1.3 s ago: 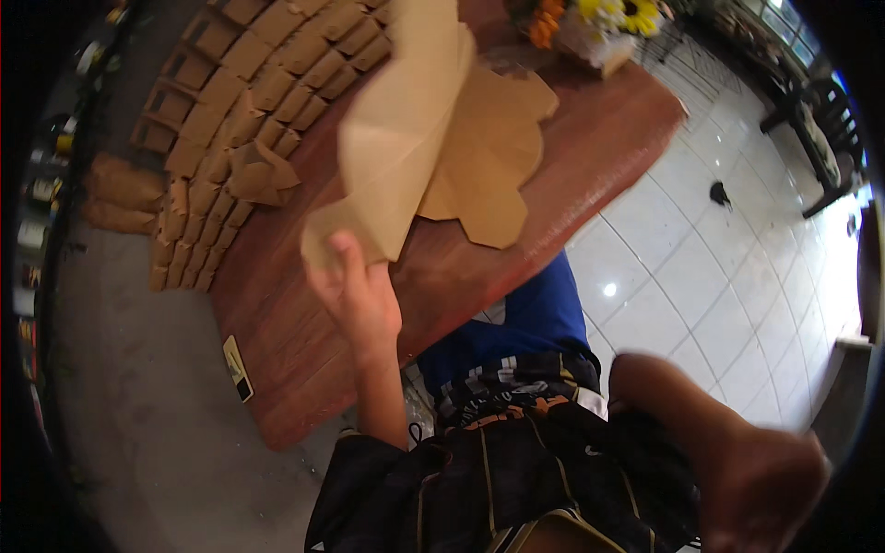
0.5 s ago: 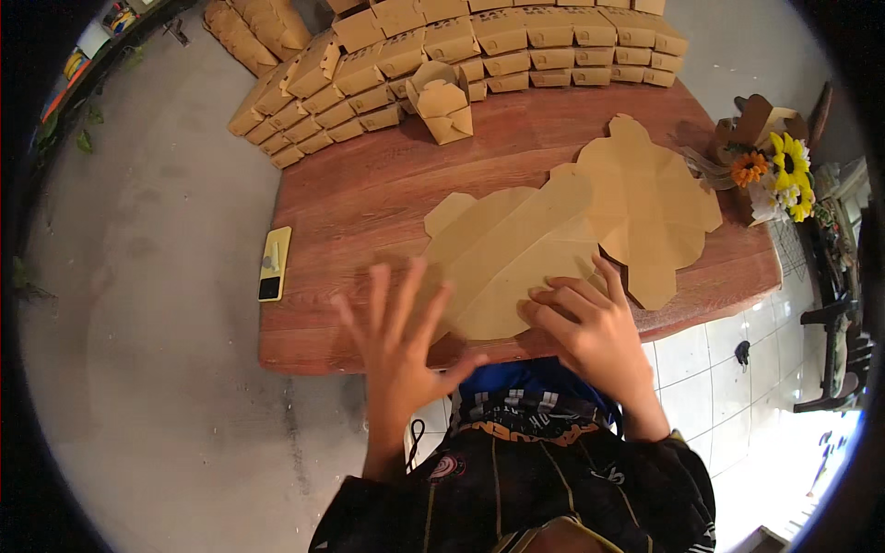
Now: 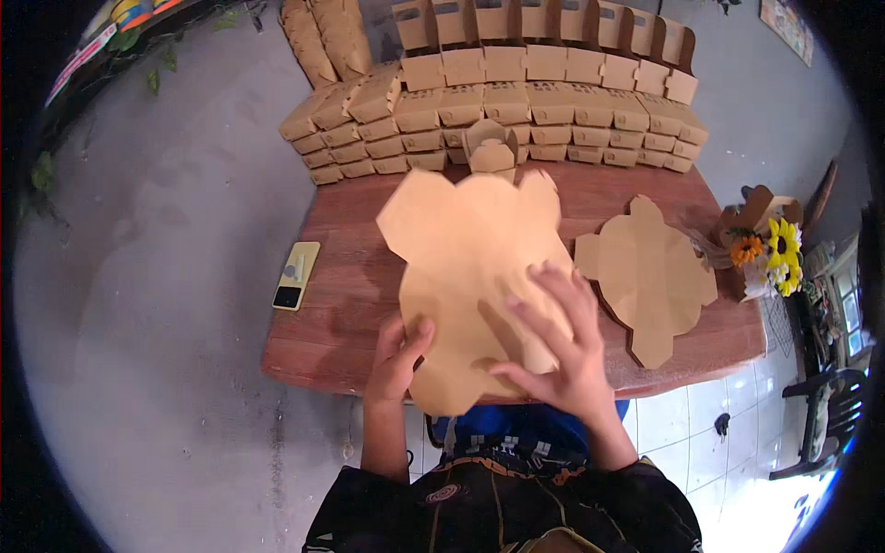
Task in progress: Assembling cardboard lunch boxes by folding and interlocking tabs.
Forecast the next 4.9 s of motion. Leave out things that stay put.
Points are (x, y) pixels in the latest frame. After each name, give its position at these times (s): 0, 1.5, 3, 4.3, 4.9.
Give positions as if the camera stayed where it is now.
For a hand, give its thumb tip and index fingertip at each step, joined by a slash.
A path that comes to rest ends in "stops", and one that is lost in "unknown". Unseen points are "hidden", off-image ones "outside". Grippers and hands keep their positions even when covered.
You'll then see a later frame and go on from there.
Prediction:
brown cardboard lunch box blank: (477, 283) (486, 363) (477, 282) (478, 318) (483, 314)
left hand: (426, 319)/(436, 302) (458, 392)/(462, 341) (378, 351)/(426, 293) (461, 314)/(451, 271) (459, 308)/(455, 263)
right hand: (498, 363)/(514, 297) (497, 329)/(508, 297) (505, 359)/(495, 347) (535, 319)/(516, 301) (515, 393)/(507, 350)

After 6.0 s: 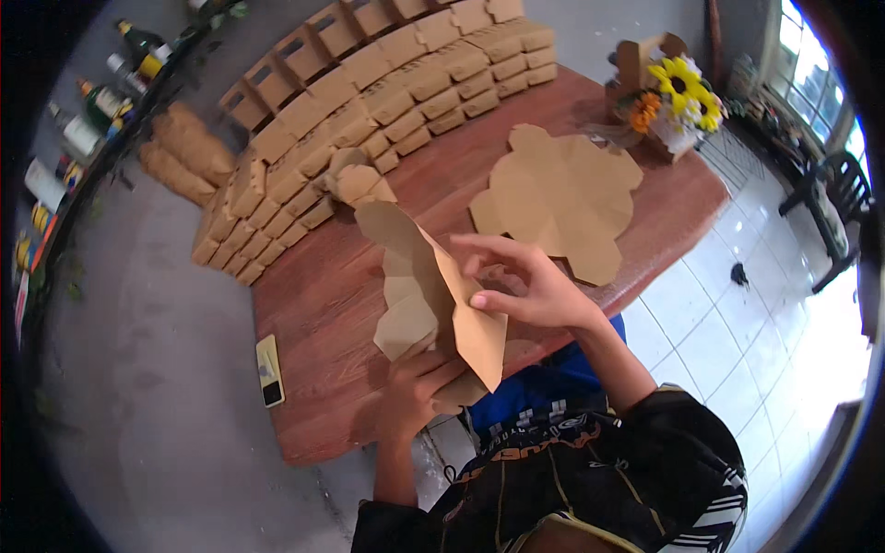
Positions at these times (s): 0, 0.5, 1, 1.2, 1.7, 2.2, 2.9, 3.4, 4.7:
brown cardboard lunch box blank: (440, 301) (445, 308) (436, 316) (441, 312) (438, 327) (430, 324) (427, 329) (425, 354) (406, 298)
left hand: (459, 382)/(466, 359) (442, 390)/(434, 334) (432, 342)/(428, 316) (432, 333)/(432, 313) (455, 346)/(441, 317) (443, 344)/(426, 308) (445, 355)/(425, 309) (446, 375)/(417, 324) (414, 325)/(395, 293)
right hand: (475, 309)/(456, 247) (490, 334)/(482, 325) (473, 340)/(465, 327) (476, 343)/(465, 329) (473, 299)/(464, 275) (481, 321)/(461, 309) (478, 312)/(451, 296) (490, 341)/(467, 342) (450, 332)/(447, 266)

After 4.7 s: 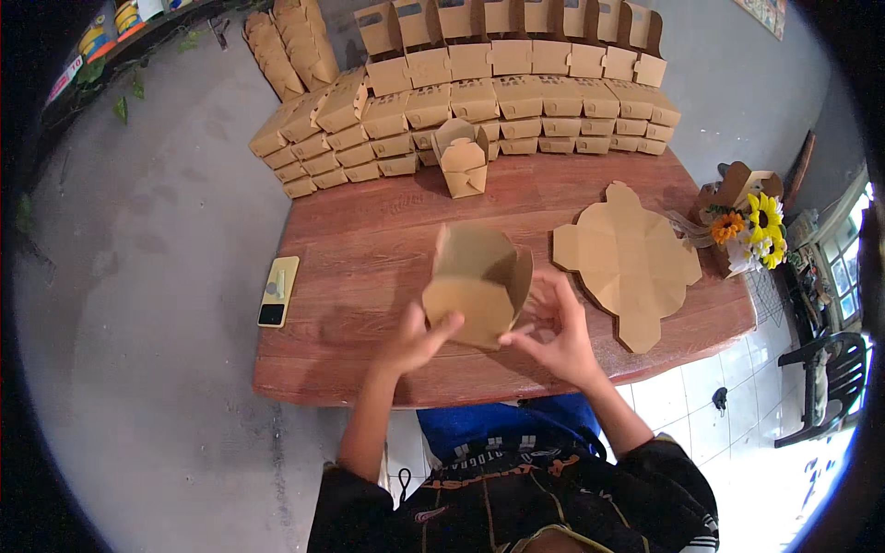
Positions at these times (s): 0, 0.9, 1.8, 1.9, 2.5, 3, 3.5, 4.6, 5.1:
brown cardboard lunch box blank: (477, 288) (458, 92) (451, 105) (452, 107) (458, 139) stops
brown cardboard lunch box blank: (628, 263) (628, 263) (628, 263) (628, 263) (628, 263) (628, 263) (629, 260) (628, 275) (462, 225)
left hand: (469, 316)/(456, 276) (444, 109)/(417, 86) (449, 124)/(417, 97) (450, 132)/(419, 99) (447, 153)/(420, 127) (432, 141)/(404, 115) (543, 328)/(565, 282) (595, 344)/(604, 320) (399, 281)/(389, 267)
right hand: (503, 337)/(527, 276) (469, 102)/(474, 62) (462, 117)/(468, 79) (463, 126)/(470, 84) (468, 145)/(473, 107) (519, 176)/(515, 130) (632, 346)/(631, 321) (631, 328)/(639, 311) (585, 376)/(631, 347)

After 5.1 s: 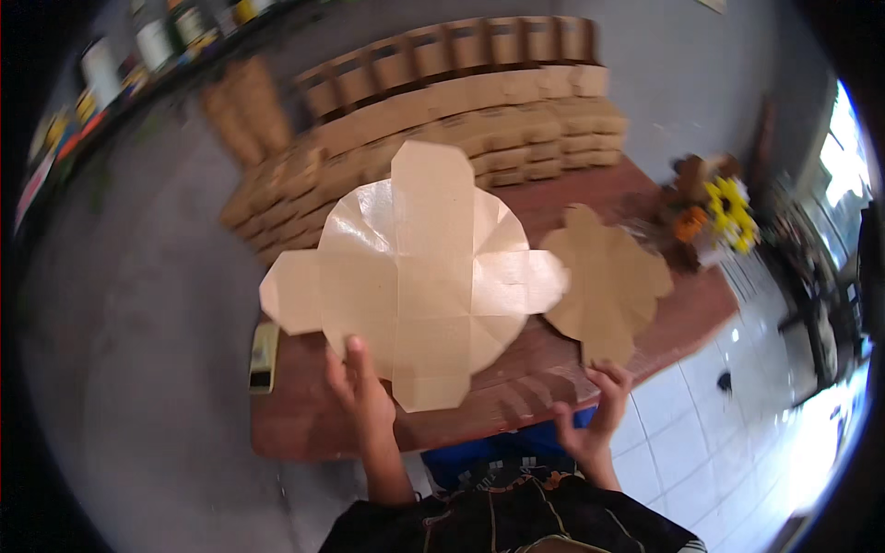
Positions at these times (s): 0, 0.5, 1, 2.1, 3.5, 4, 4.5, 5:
brown cardboard lunch box blank: (419, 276) (441, 356) (450, 351) (411, 374) (361, 380) (346, 403) (357, 414) (366, 416)
left hand: (366, 341)/(357, 326) (409, 422)/(354, 390) (403, 421)/(421, 376) (386, 423)/(383, 347) (389, 364)/(391, 348) (403, 375)/(411, 372) (417, 398)/(386, 351) (411, 405)/(375, 355)
right hand: (559, 402)/(599, 367) (490, 386)/(513, 347) (450, 404)/(466, 327) (430, 383)/(443, 316) (467, 353)/(437, 331) (464, 358)/(432, 343) (461, 375)/(434, 367) (468, 385)/(433, 377)

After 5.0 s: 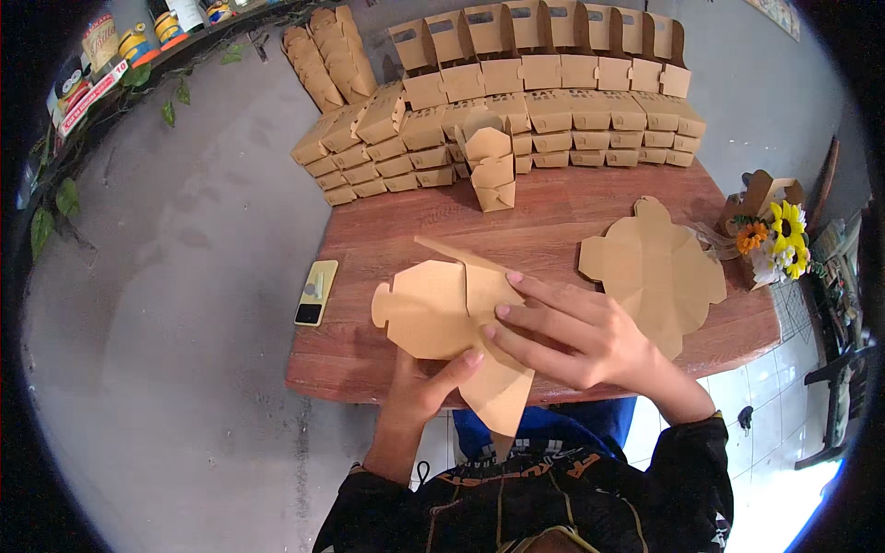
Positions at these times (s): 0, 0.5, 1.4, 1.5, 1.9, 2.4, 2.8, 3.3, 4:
brown cardboard lunch box blank: (470, 325) (475, 315) (496, 289) (494, 286) (486, 293) (532, 302) (494, 312) (500, 337) (490, 329)
left hand: (473, 352)/(443, 298) (457, 313)/(453, 283) (488, 333)/(488, 297) (491, 334)/(490, 299) (509, 341)/(506, 326) (475, 450)/(511, 350) (490, 382)/(488, 325) (481, 346)/(487, 316) (500, 367)/(489, 320)
right hand: (533, 341)/(505, 324) (520, 398)/(498, 363) (527, 331)/(537, 334) (524, 327)/(534, 330) (524, 324)/(551, 270) (553, 332)/(588, 248) (518, 363)/(521, 326) (523, 354)/(532, 354) (534, 293)/(534, 264)

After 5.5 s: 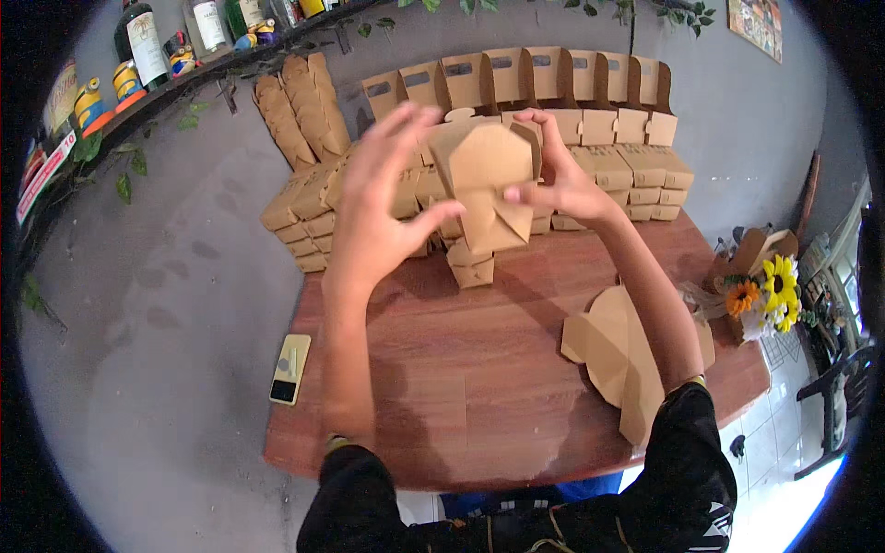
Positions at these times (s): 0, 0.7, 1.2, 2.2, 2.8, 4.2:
brown cardboard lunch box blank: (469, 254) (469, 254) (469, 254) (447, 254) (460, 255) (458, 239)
brown cardboard lunch box blank: (487, 182) (454, 163) (456, 173) (457, 206) (451, 201) (449, 203)
left hand: (452, 205)/(423, 130) (447, 236)/(444, 218) (450, 230)/(442, 214) (462, 220)/(427, 187) (470, 205)/(407, 179) (413, 285)/(387, 257)
right hand: (504, 195)/(518, 118) (458, 158)/(472, 125) (461, 176)/(472, 130) (468, 240)/(491, 158) (469, 254)/(487, 186) (771, 446)/(845, 353)

